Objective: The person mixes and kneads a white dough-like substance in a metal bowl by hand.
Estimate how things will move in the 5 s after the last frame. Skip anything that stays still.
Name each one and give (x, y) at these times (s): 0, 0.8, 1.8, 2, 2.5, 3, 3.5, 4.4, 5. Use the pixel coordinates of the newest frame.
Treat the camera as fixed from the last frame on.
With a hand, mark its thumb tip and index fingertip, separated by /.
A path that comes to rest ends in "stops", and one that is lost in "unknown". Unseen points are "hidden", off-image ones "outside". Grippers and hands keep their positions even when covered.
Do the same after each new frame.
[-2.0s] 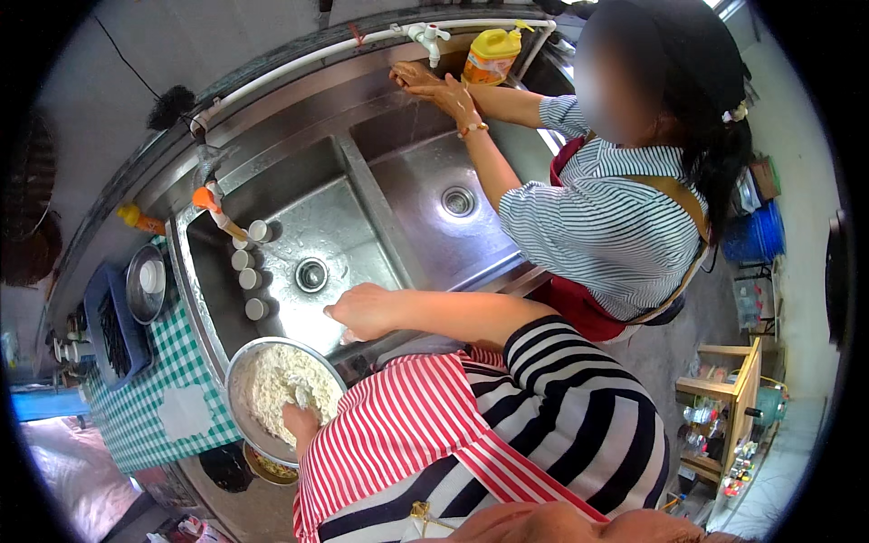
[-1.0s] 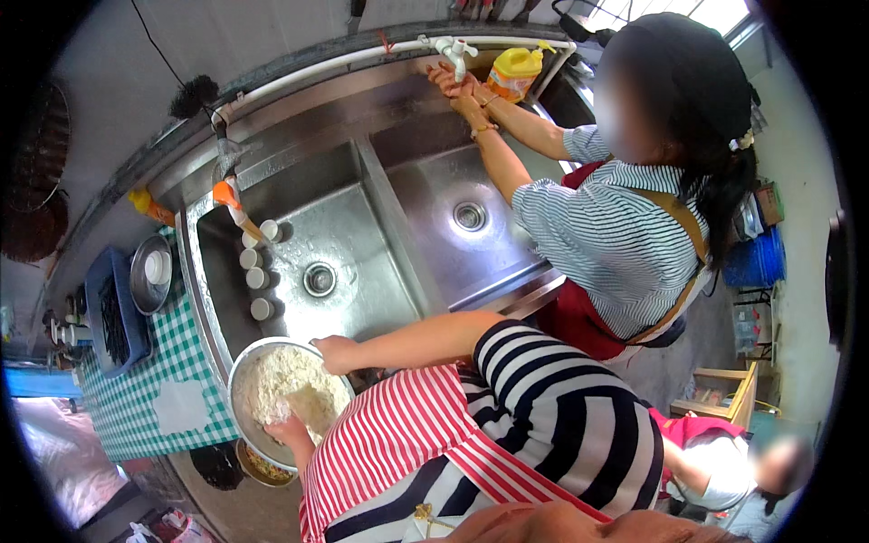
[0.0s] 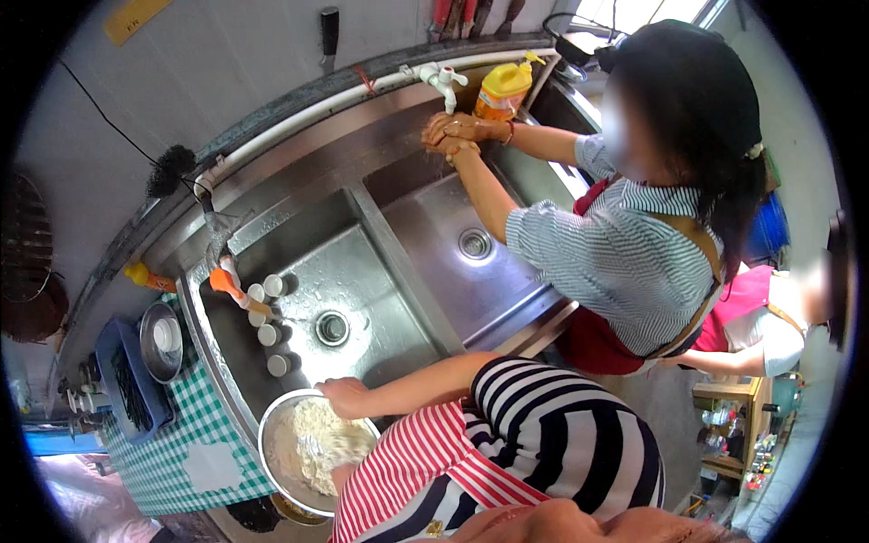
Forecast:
metal mixing bowl: (319, 451) (321, 455) (330, 448) (331, 456) (332, 452) (333, 450) (325, 446) (336, 435) (240, 328)
white dough: (327, 441) (324, 439) (341, 442) (344, 446) (343, 446) (342, 443) (329, 435) (339, 432) (244, 329)
left hand: (358, 463)/(347, 466) (361, 445)/(350, 443) (363, 474)/(360, 471) (372, 448)/(371, 448) (369, 457)/(364, 454) (353, 478)/(337, 475) (368, 428)/(355, 428) (378, 452)/(372, 445) (279, 359)/(273, 351)
right hand: (337, 399)/(319, 390) (335, 403)/(316, 393) (325, 389)/(309, 378) (321, 399)/(302, 390) (318, 396)/(299, 385) (308, 398)/(289, 390) (369, 424)/(360, 412) (382, 413)/(376, 408) (288, 297)/(283, 291)

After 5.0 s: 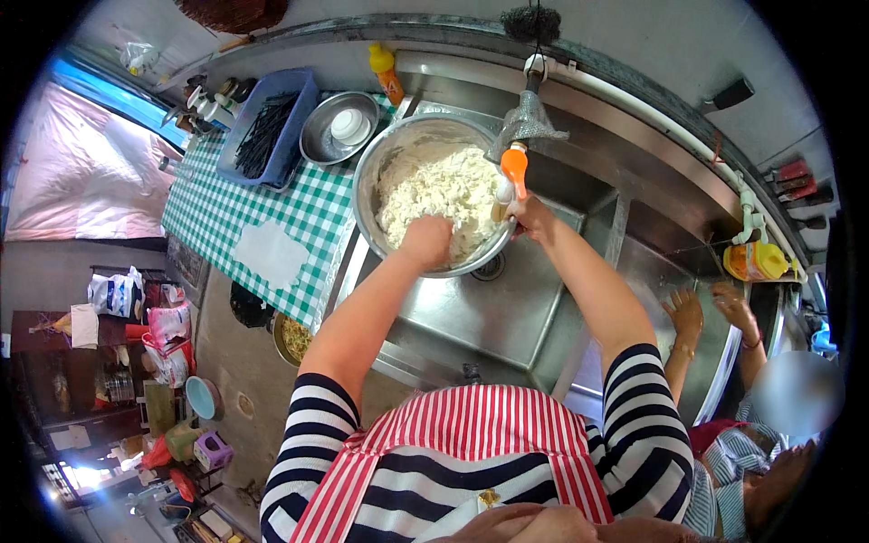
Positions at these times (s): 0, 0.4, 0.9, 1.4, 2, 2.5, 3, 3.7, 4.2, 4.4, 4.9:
metal mixing bowl: (436, 194) (476, 291) (386, 352) (375, 372) (389, 363) (390, 362) (387, 361) (386, 363) (391, 363) stops
white dough: (440, 200) (483, 292) (395, 352) (385, 369) (409, 368) (401, 359) (401, 357) (402, 363) (417, 370) (408, 368) (412, 357)
left hand: (444, 251)/(444, 240) (470, 337)/(468, 329) (432, 376)/(427, 372) (377, 375)/(368, 370) (410, 362)/(398, 354) (423, 360)/(415, 351) (358, 365)/(355, 355) (372, 344)/(367, 339) (420, 354)/(413, 341) (404, 399)/(406, 391) (394, 344)/(383, 333)
right hand: (505, 218)/(500, 207) (542, 309)/(537, 294) (450, 343)/(448, 334) (431, 348)/(426, 319) (448, 336)/(440, 307) (449, 331)/(443, 303) (444, 330)/(442, 302) (444, 334)/(438, 302) (445, 327)/(439, 298) (449, 326)/(446, 298) (453, 323)/(448, 294)

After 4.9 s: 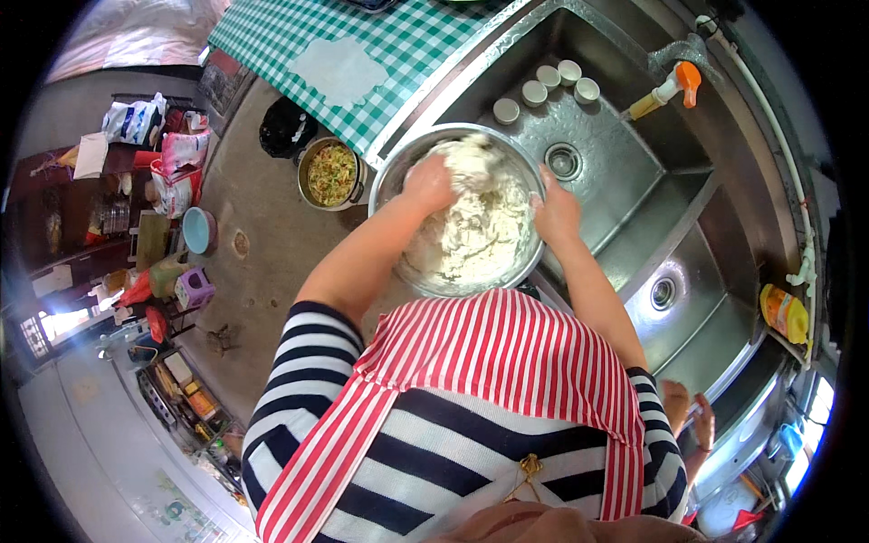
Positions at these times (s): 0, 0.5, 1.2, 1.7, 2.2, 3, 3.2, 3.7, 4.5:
metal mixing bowl: (458, 209) (459, 209) (457, 218) (454, 219) (459, 213) (473, 200) (552, 158) (587, 119) (476, 196)
white dough: (471, 217) (472, 219) (468, 223) (463, 219) (473, 218) (476, 204) (554, 166) (587, 129) (481, 209)
left hand: (458, 195)/(449, 180) (462, 212)/(455, 204) (443, 256)/(444, 250) (439, 216)/(431, 204) (458, 230)/(444, 209) (478, 243)/(478, 226) (539, 190)/(537, 175) (567, 167)/(563, 144) (475, 254)/(465, 232)
right hand: (536, 197)/(543, 166) (530, 185)/(532, 151) (521, 177)/(516, 144) (516, 179)/(511, 147) (507, 156)/(495, 128) (530, 248)/(528, 241) (604, 206)/(601, 199) (635, 175)/(635, 165) (656, 90)/(691, 92)

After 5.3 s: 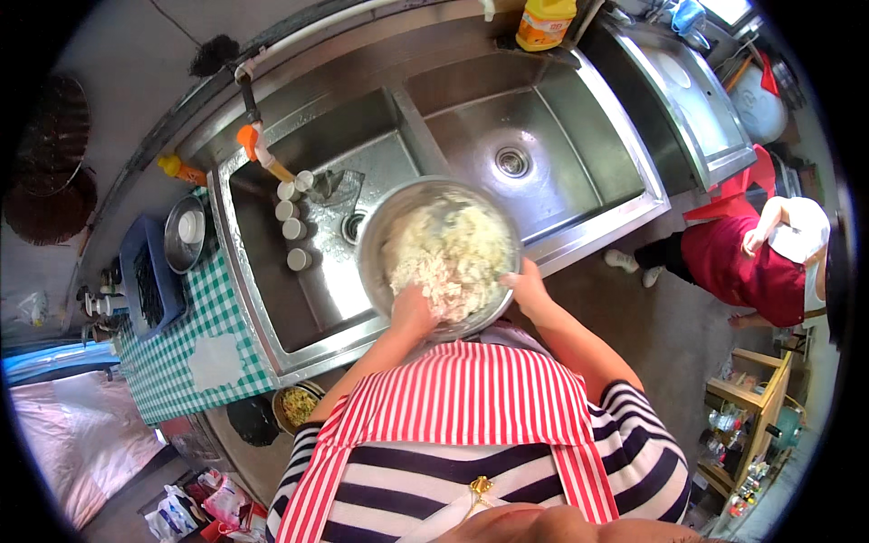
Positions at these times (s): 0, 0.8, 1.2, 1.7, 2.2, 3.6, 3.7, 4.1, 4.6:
metal mixing bowl: (439, 258) (472, 239) (469, 232) (470, 235) (462, 237) (457, 238) (459, 238) (460, 240) (466, 243)
white dough: (445, 261) (490, 237) (469, 232) (473, 242) (472, 244) (464, 252) (460, 246) (465, 244) (464, 257)
left hand: (436, 305)/(427, 292) (497, 281)/(494, 273) (452, 234)/(446, 225) (500, 267)/(499, 264) (492, 220)/(479, 217) (491, 234)/(476, 226) (498, 249)/(490, 239) (489, 255)/(489, 250) (453, 248)/(444, 245)
right hand: (497, 276)/(496, 256) (541, 228)/(549, 204) (540, 226)/(547, 198) (539, 218)/(544, 198) (531, 213)/(536, 196) (523, 205)/(526, 191) (523, 203)/(526, 189) (526, 202)/(528, 188) (532, 206)/(534, 194)

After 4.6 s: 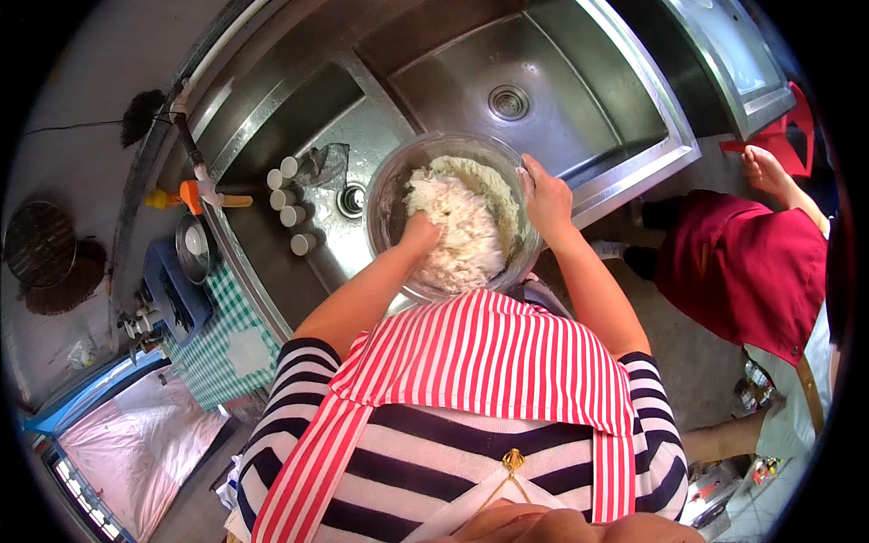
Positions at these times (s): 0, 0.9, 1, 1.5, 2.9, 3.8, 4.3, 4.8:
metal mixing bowl: (454, 217) (454, 213) (453, 212) (464, 206) (456, 197) stops
white dough: (458, 228) (463, 214) (462, 217) (473, 207) (467, 202) (473, 197) (467, 200) (459, 188)
left hand: (443, 221)/(435, 216) (465, 252)/(465, 245) (467, 245)/(469, 241) (477, 258)/(478, 242) (475, 238)/(474, 231) (482, 237)/(484, 227) (485, 228)/(481, 227) (474, 230)/(470, 230)
right hand: (521, 173)/(523, 156) (515, 163)/(517, 147) (512, 161)/(513, 144) (536, 172)/(541, 155) (354, 169)/(346, 122) (235, 172)/(218, 136) (205, 201)/(191, 168) (253, 170)/(232, 132)

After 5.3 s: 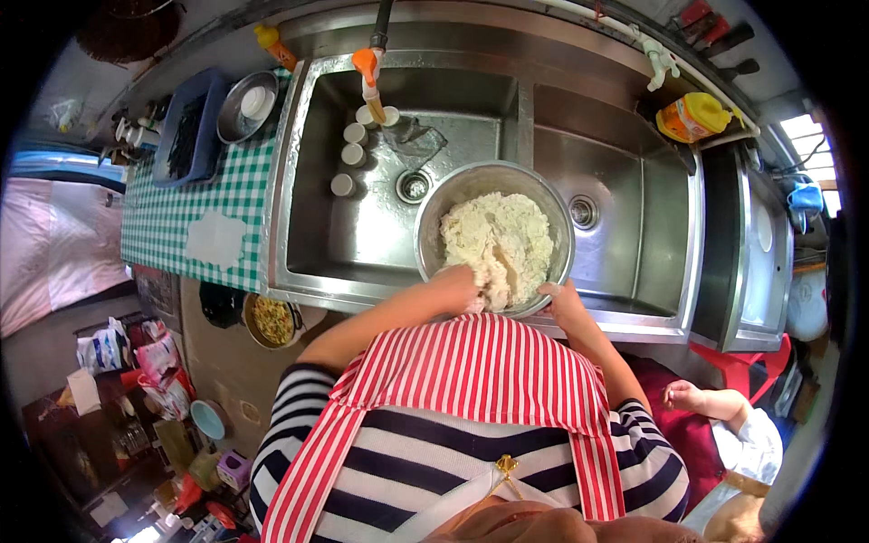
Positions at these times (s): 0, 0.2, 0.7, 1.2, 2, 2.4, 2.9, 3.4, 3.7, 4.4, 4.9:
metal mixing bowl: (494, 239) (464, 235) (372, 194) (364, 162) (342, 161) (331, 162) (373, 139) (351, 265) (323, 309) (262, 278) (259, 273)
white dough: (496, 247) (462, 242) (390, 202) (377, 172) (352, 166) (346, 169) (377, 138) (356, 267) (333, 306) (276, 280) (276, 271)
left hand: (477, 294)/(472, 288) (435, 258)/(430, 249) (389, 206)/(383, 205) (369, 173)/(360, 172) (365, 154)/(361, 152) (357, 198)/(354, 193) (369, 132)/(367, 127) (360, 253)/(342, 263) (309, 314)/(308, 302) (292, 287)/(291, 282) (268, 271)/(260, 270)
right hand: (540, 287)/(538, 274) (514, 278)/(512, 267) (434, 201)/(432, 198) (419, 175)/(420, 171) (400, 144)/(398, 142) (382, 129)/(379, 124) (422, 111)/(423, 102) (407, 229)/(398, 221) (360, 267)/(352, 263) (258, 225)/(262, 211) (259, 219)/(263, 204)

